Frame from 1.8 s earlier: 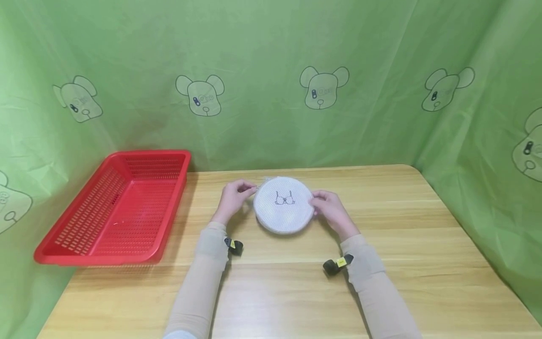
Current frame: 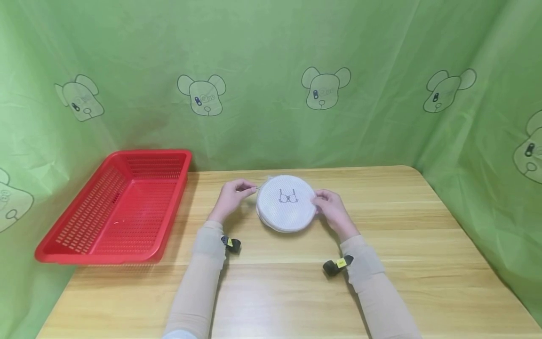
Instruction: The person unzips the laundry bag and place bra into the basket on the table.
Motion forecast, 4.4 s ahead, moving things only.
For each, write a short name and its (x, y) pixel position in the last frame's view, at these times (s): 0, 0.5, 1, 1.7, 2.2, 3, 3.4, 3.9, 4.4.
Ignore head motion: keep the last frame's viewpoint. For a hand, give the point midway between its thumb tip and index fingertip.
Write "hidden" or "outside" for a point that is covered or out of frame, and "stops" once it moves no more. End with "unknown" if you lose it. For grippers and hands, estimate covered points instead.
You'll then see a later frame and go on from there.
right hand: (324, 198) (325, 198) (325, 197) (325, 198) (326, 198) (326, 198) (325, 198) (325, 195) (324, 185)

